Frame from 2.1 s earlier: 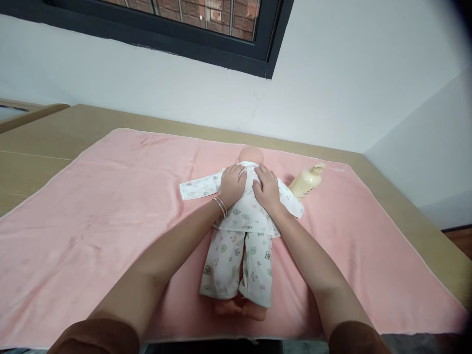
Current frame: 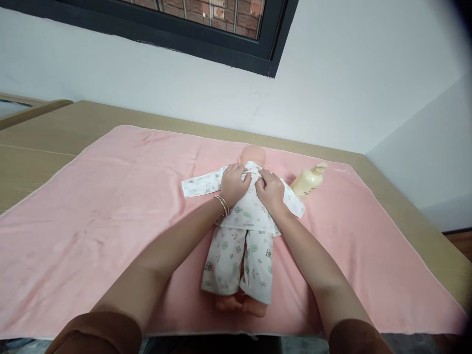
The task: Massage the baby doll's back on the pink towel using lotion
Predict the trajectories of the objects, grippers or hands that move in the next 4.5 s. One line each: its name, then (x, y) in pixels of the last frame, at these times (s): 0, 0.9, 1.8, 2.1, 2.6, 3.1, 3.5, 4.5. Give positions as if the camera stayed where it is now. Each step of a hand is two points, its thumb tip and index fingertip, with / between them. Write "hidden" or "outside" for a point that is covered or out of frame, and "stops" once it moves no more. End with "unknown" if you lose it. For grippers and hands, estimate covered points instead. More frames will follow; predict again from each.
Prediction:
left hand: (248, 173)/(249, 173) (247, 173)/(249, 171) (249, 174)/(251, 172) (247, 172)/(249, 175) (246, 170)/(248, 168) (245, 170)/(247, 166) (245, 170)/(247, 167) (255, 183)/(257, 177)
right hand: (261, 179)/(256, 171) (259, 179)/(256, 170) (260, 179)/(253, 170) (260, 179)/(256, 168) (257, 178)/(260, 161) (256, 178)/(253, 166) (256, 179)/(254, 167) (267, 202)/(261, 193)

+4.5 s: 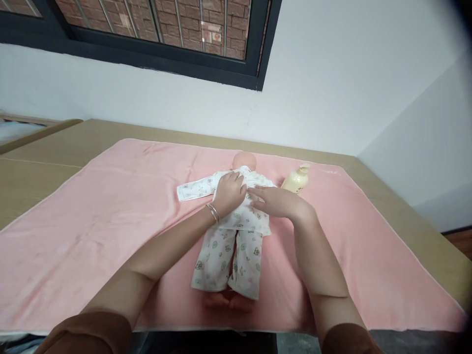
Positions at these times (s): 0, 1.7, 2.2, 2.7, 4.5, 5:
baby doll in white patterned pajamas: (236, 221) (225, 226) stops
left hand: (244, 186)/(246, 180) (256, 169)/(270, 171) (237, 160)/(256, 162) (229, 171)/(232, 159) (199, 148)/(238, 147) (196, 148)/(240, 147)
right hand: (253, 202)/(248, 194) (295, 169)/(295, 169) (261, 163)/(268, 145) (177, 249)/(179, 187) (186, 257)/(201, 186) (203, 233)/(200, 176)

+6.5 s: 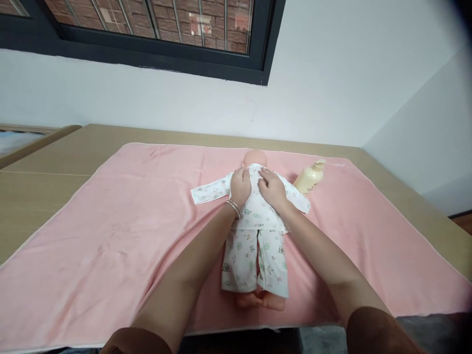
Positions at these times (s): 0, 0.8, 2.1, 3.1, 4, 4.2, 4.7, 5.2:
left hand: (245, 169)/(251, 172) (245, 169)/(251, 174) (253, 176)/(252, 177) (251, 176)/(249, 173) (252, 176)/(250, 171) (251, 177)/(253, 171) (247, 177)/(249, 170) (247, 179)/(251, 173)

